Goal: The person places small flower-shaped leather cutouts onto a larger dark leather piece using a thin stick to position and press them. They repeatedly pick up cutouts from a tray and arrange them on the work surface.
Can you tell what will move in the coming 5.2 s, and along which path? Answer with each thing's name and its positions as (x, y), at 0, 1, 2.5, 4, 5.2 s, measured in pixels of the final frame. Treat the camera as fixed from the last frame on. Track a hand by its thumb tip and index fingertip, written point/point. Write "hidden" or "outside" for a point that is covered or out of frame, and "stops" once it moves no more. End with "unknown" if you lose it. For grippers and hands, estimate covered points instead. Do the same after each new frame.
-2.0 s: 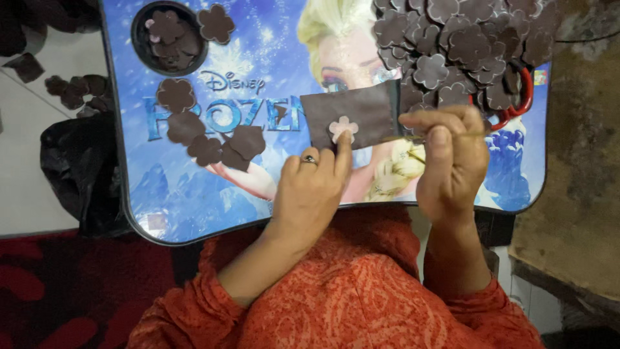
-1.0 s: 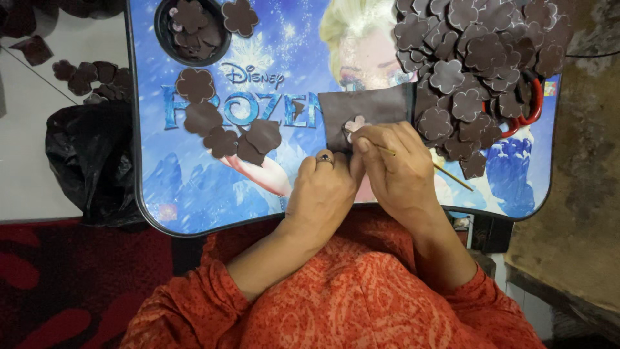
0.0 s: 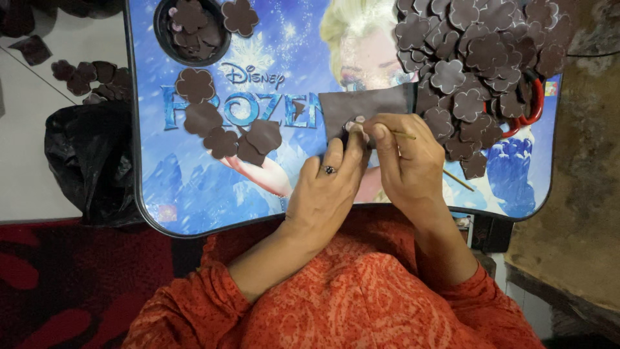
pink flower template: (356, 127) (365, 125) (369, 129) stops
thin gold stick: (392, 132) (408, 128) (421, 140) (401, 157) (404, 149)
small brown leather cutout: (348, 130) (356, 126) (361, 130) hidden hidden
left hand: (348, 168)/(359, 130) (350, 167)/(363, 127) (354, 168)/(367, 131) (353, 139)/(364, 136) (352, 139)/(362, 135)
right hand: (377, 124)/(374, 124) (393, 119)/(394, 120) (408, 133)/(407, 135) (382, 152)/(380, 154) (388, 143)/(388, 145)

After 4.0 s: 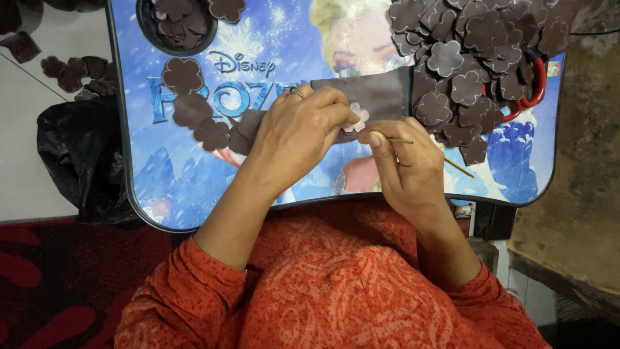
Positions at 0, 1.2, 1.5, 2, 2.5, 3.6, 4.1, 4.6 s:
pink flower template: (356, 117) (358, 114) (358, 116) (364, 114) (364, 115) (348, 88) hidden hidden
thin gold stick: (389, 139) (393, 130) (397, 135) (404, 133) (405, 134) (410, 116) (384, 108) (414, 114)
small brown leather cutout: hidden hidden hidden hidden hidden (361, 110) (359, 108) (386, 111)
left hand: (340, 122)/(351, 119) (340, 123)/(349, 118) (341, 123)/(350, 118) (361, 123)/(354, 117) (361, 124)/(352, 121) (345, 94)/(345, 60) (334, 81)/(332, 50) (350, 90)/(351, 60)
right hand: (369, 133)/(368, 136) (375, 124)/(375, 126) (379, 130)/(381, 132) (386, 128)/(386, 128) (388, 127)/(389, 130) (403, 121)/(399, 112) (361, 123)/(377, 98) (396, 122)/(404, 105)

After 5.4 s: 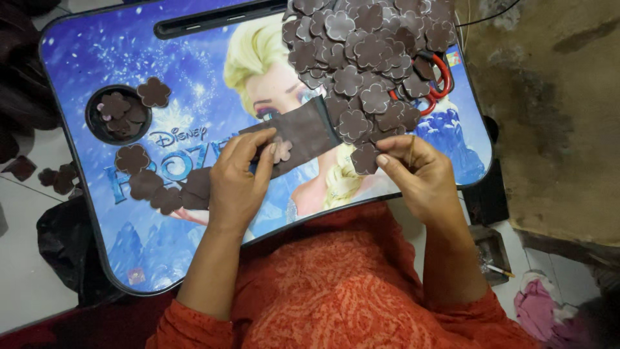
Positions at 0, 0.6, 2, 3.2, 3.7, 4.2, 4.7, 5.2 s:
pink flower template: (281, 150) (307, 139) (259, 146) hidden hidden hidden (288, 157) (273, 139)
thin gold stick: (344, 142) (379, 149) hidden (259, 186) (277, 189) (285, 190) (283, 173) (280, 157)
small brown leather cutout: (365, 158) (401, 149) (422, 125) (408, 128) stops
small brown leather cutout: (185, 176) (185, 176) (185, 176) (176, 194) (169, 196) (207, 168) (273, 159) (270, 157)
left hand: (272, 148)/(271, 131) (298, 139)/(295, 122) (265, 153)/(256, 136) (165, 183)/(152, 175) (153, 180)/(139, 164) (187, 154)/(176, 140) (243, 160)/(233, 139) (255, 175)/(235, 152)
right hand: (383, 160)/(381, 148) (423, 151)/(419, 138) (430, 124)/(434, 118) (266, 188)/(257, 175) (282, 185)/(284, 171) (284, 190)/(286, 173) (297, 163)/(296, 148) (282, 135)/(281, 127)

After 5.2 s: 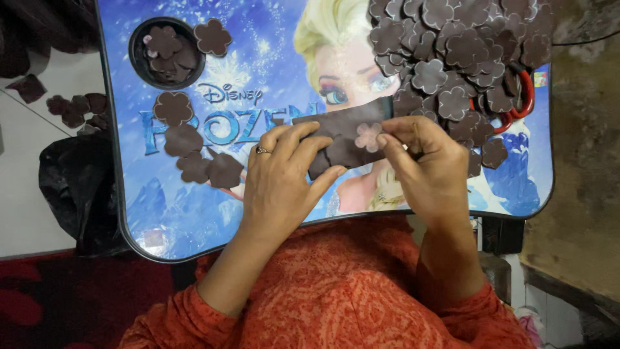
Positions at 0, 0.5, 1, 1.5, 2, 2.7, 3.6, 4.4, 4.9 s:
pink flower template: (369, 137) (338, 151) stops
thin gold stick: (373, 159) (372, 140) (365, 142) (366, 143) (368, 142) (374, 157) (377, 157) (374, 159) (386, 176)
small brown leather cutout: (340, 151) (330, 155) (327, 153) (328, 153) (331, 151) stops
left hand: (339, 173)/(324, 143) (333, 173)/(319, 143) (328, 173)/(316, 138) (328, 173)/(318, 141) (330, 165)/(321, 144) (332, 166)/(323, 142) (335, 167)/(323, 144) (332, 175)/(339, 148) (326, 194)/(333, 153)
right hand: (383, 135)/(383, 126) (349, 150)/(352, 137) (344, 146)/(349, 134) (344, 144)/(347, 132) (348, 145)/(351, 129) (352, 162)/(356, 140) (369, 156)/(358, 136) (358, 163)/(360, 145) (371, 166)/(362, 163)

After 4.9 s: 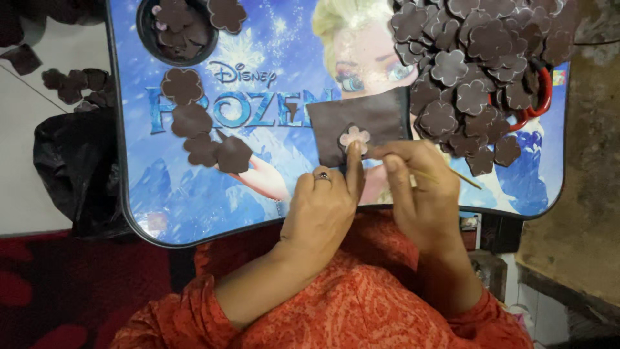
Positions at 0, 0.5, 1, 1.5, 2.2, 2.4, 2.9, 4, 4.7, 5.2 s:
thin gold stick: (407, 169) (379, 163) (378, 163) (375, 169) (379, 159) (379, 160) (391, 145) (396, 135) (402, 139) (411, 150)
left hand: (339, 185)/(350, 143) (336, 185)/(342, 144) (335, 188)/(343, 146) (332, 193)/(345, 149) (333, 188)/(342, 146) (332, 189)/(341, 146) (334, 185)/(338, 142) (339, 179)/(350, 134) (339, 177)/(351, 135) (337, 177)/(354, 130)
right hand: (392, 157)/(382, 153) (358, 150)/(353, 152) (357, 152)/(354, 150) (352, 157)/(353, 158) (357, 147)/(353, 149) (355, 146)/(351, 148) (371, 128)/(364, 133) (376, 121)/(374, 128) (381, 124)/(379, 133) (391, 132)/(389, 140)

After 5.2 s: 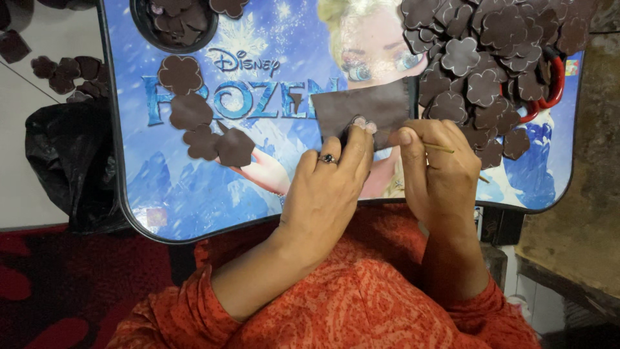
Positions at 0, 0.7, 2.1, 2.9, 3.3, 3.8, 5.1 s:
thin gold stick: (426, 144) (421, 142) (416, 158) (408, 161) (404, 162) (411, 156) (420, 155)
left hand: (347, 171)/(366, 123) (347, 172)/(366, 126) (348, 163)/(366, 128) (354, 145)/(365, 133) stops
right hand: (406, 126)/(403, 134) (404, 128)/(399, 138) (395, 145)/(393, 152) (380, 148)/(378, 154) (379, 150)/(378, 155) (389, 143)/(385, 150) (401, 141)/(399, 148)

